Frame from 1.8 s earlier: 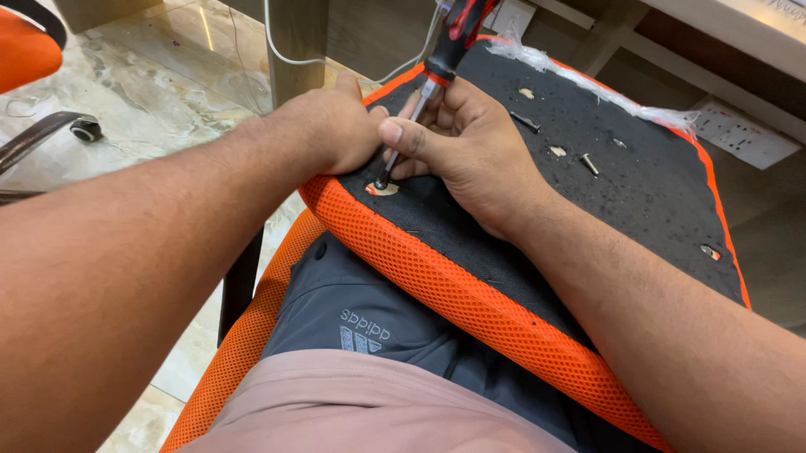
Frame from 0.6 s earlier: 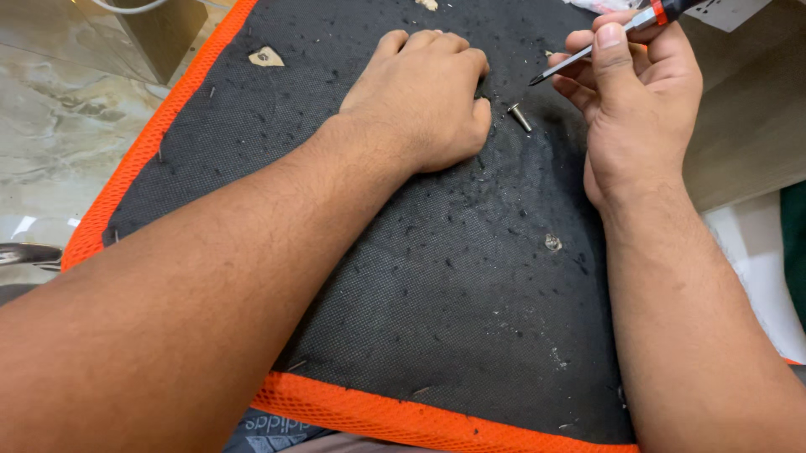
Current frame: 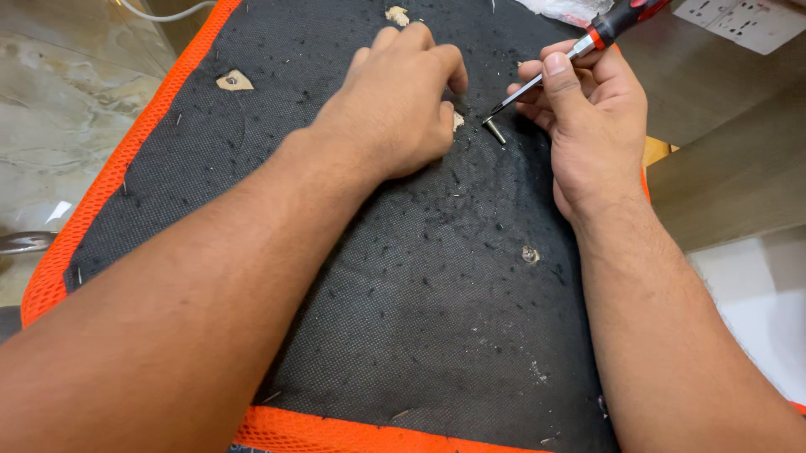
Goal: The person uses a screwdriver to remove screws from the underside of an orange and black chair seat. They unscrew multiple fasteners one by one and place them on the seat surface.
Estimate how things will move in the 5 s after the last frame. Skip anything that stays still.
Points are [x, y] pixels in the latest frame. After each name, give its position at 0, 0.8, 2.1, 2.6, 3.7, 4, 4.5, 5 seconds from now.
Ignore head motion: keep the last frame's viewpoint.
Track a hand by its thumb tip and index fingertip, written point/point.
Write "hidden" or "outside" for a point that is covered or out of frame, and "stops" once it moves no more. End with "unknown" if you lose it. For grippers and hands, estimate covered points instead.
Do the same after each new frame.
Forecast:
red and black screwdriver: [602, 33] [566, 4] [617, 25] [698, 45] [743, 35] [739, 31] [750, 19] [730, 32]
short silver screw: [494, 131] [494, 131] hidden [537, 85] [552, 30] [558, 27] [569, 22] [566, 19]
long black screw: hidden [370, 45] hidden hidden hidden hidden [440, 138] hidden
left hand: [444, 113]/[453, 91] [372, 56]/[391, 45] [510, 130]/[488, 101] [528, 82]/[502, 76] [552, 55]/[542, 49] [551, 51]/[541, 51] [549, 52]/[550, 35] [563, 40]/[551, 35]
right hand: [554, 55]/[552, 55] [532, 16]/[530, 20] [589, 27]/[574, 36] [644, 50]/[632, 52] [665, 55]/[648, 61] [668, 51]/[647, 56] [675, 46]/[654, 51] [659, 63]/[634, 68]

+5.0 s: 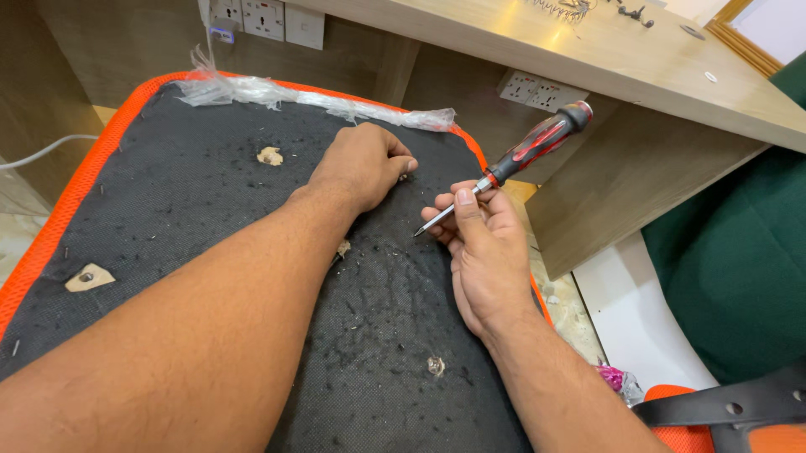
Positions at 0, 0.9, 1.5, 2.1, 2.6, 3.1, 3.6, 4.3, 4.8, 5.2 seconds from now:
red and black screwdriver: [502, 169] [471, 110] [472, 116] [473, 115] [477, 117] [478, 118] [453, 113] [438, 108] stops
left hand: [412, 167]/[405, 161] [401, 166]/[401, 157] [400, 167]/[406, 157] [406, 165]/[406, 163] [399, 166]/[400, 160] [401, 170]/[401, 165] [391, 173]/[388, 172] [400, 177]/[391, 177] stops
right hand: [468, 191]/[457, 191] [442, 127]/[438, 127] [444, 136]/[439, 133] [443, 135]/[438, 131] [445, 136]/[443, 131] [447, 135]/[443, 131] [424, 140]/[422, 135] [416, 135]/[409, 130] [411, 142]/[406, 150] [410, 141]/[415, 141]

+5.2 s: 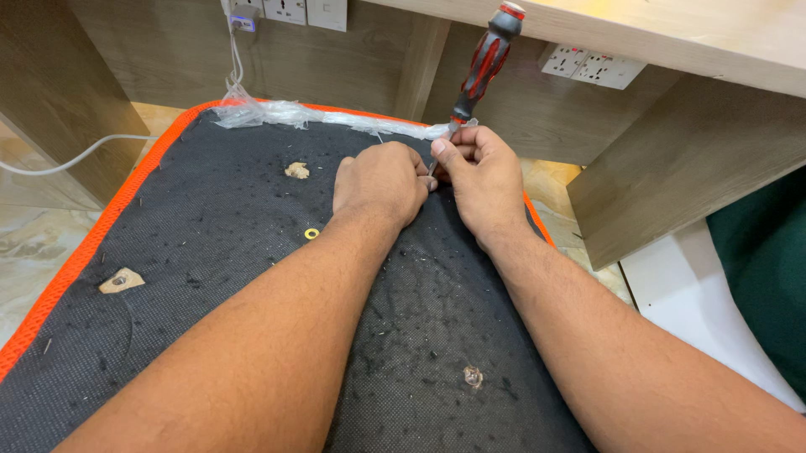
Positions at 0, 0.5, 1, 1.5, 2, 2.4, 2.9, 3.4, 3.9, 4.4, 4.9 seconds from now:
red and black screwdriver: [465, 106] [447, 105] [462, 104] [496, 100] [522, 111] [548, 128] [482, 217] [457, 223] [535, 178] [559, 154] [461, 131]
orange and black chair seat: [355, 327] [355, 327] [355, 327] [355, 327] [355, 327] [387, 315] [394, 288] [404, 347] [438, 352] [450, 335] [460, 332]
short silver screw: hidden hidden hidden hidden [417, 202] [428, 173] stops
left hand: [433, 186]/[419, 186] [439, 172]/[435, 164] [440, 171]/[425, 172] [447, 189]/[440, 177] [416, 186]/[408, 172] [294, 162]/[265, 131] [255, 146]/[193, 119] [257, 168]/[176, 151] [291, 177]/[177, 170] [250, 152]/[223, 164] [278, 202]/[150, 197]
right hand: [439, 145]/[443, 144] [435, 148]/[435, 150] [437, 147]/[431, 148] [462, 132]/[458, 134] [512, 149]/[499, 158] [557, 167]/[545, 181] [517, 254]/[508, 277] [494, 257]/[494, 261] [569, 206]/[566, 203] [585, 182]/[580, 182] [484, 161]/[485, 173]

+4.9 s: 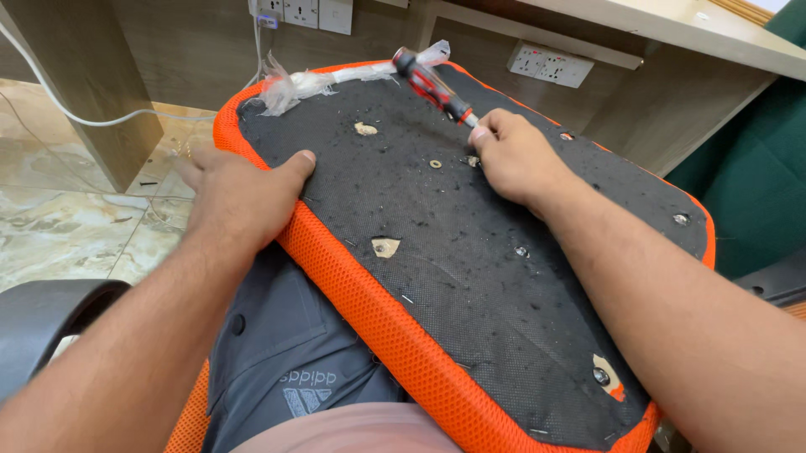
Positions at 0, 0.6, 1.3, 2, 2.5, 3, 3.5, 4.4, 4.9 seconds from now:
red and black screwdriver: [458, 109] [416, 138] [405, 147] [393, 156] [449, 155] [440, 176] [436, 154] [505, 107] [475, 87]
orange and black chair seat: [472, 226] [462, 218] [446, 229] [437, 245] [428, 239] [412, 253] [406, 247] [419, 240] [419, 240]
long black screw: [417, 184] [417, 184] [417, 184] [417, 184] [417, 184] hidden hidden [442, 180] [313, 191]
left hand: [306, 160]/[193, 156] [272, 102]/[217, 81] [298, 133]/[236, 121] [252, 171]/[187, 162] [390, 189]/[352, 158] [461, 237]/[436, 198] [443, 216]/[427, 180] [424, 179]/[416, 174] [336, 199]/[339, 186]
right hand: [477, 134]/[478, 147] [443, 147]/[445, 146] [433, 155]/[430, 151] [427, 161]/[427, 166] [471, 165]/[467, 177] [462, 196]/[474, 219] [457, 170]/[462, 167] [509, 136]/[500, 149] [469, 114]/[462, 122]

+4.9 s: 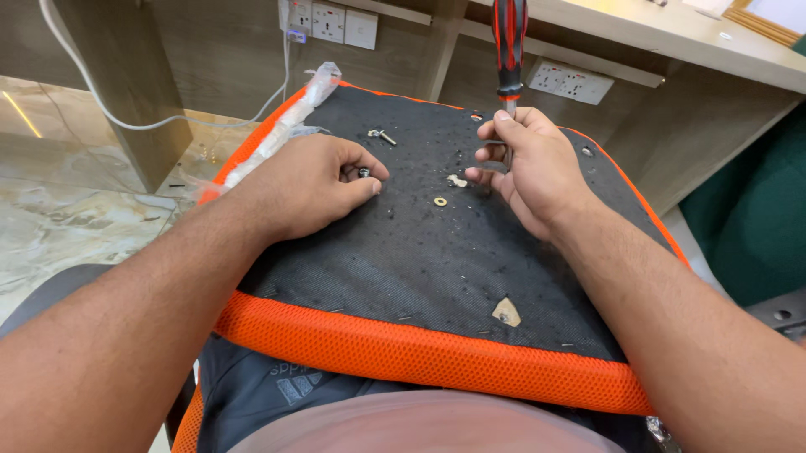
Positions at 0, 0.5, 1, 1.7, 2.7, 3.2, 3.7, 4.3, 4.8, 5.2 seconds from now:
red and black screwdriver: [509, 86] [454, 38] [406, 81] [401, 69] [377, 83] [375, 83] [377, 88] [380, 86] [368, 90] [349, 97]
left hand: [373, 188]/[375, 177] [373, 191]/[372, 185] [355, 194]/[358, 171] [348, 187]/[339, 173] [355, 194]/[336, 181] [353, 201]/[335, 194] [357, 193]/[338, 177] [357, 193]/[342, 171] [353, 196]/[335, 195] [346, 192]/[327, 196]
right hand: [502, 111]/[494, 120] [444, 66]/[430, 73] [403, 113]/[393, 119] [376, 104]/[368, 109] [359, 121]/[354, 123] [355, 128]/[361, 133] [351, 127]/[368, 133] [351, 127]/[369, 130] [351, 139]/[343, 131] [346, 143]/[344, 147]

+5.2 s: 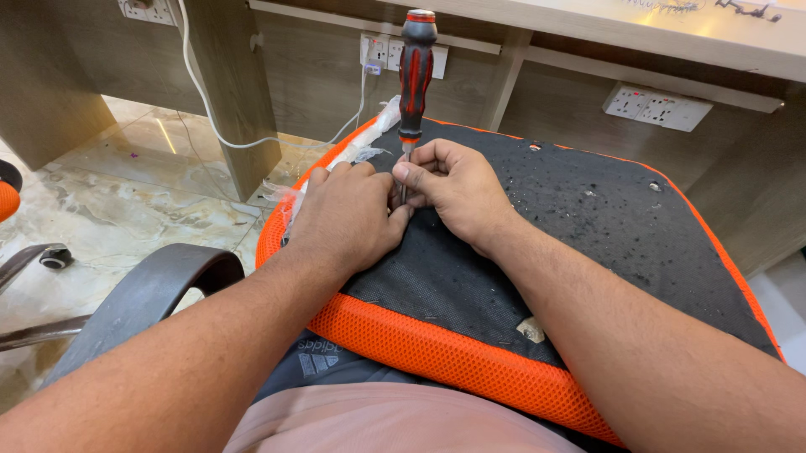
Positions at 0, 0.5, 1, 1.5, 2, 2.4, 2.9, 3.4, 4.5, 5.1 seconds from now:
red and black screwdriver: [411, 126] [414, 121] [409, 121] [416, 123] [411, 119] [427, 119] [420, 122] [416, 123] [425, 123] [418, 123]
left hand: [401, 211]/[384, 213] [395, 208]/[386, 203] [389, 207]/[379, 193] stops

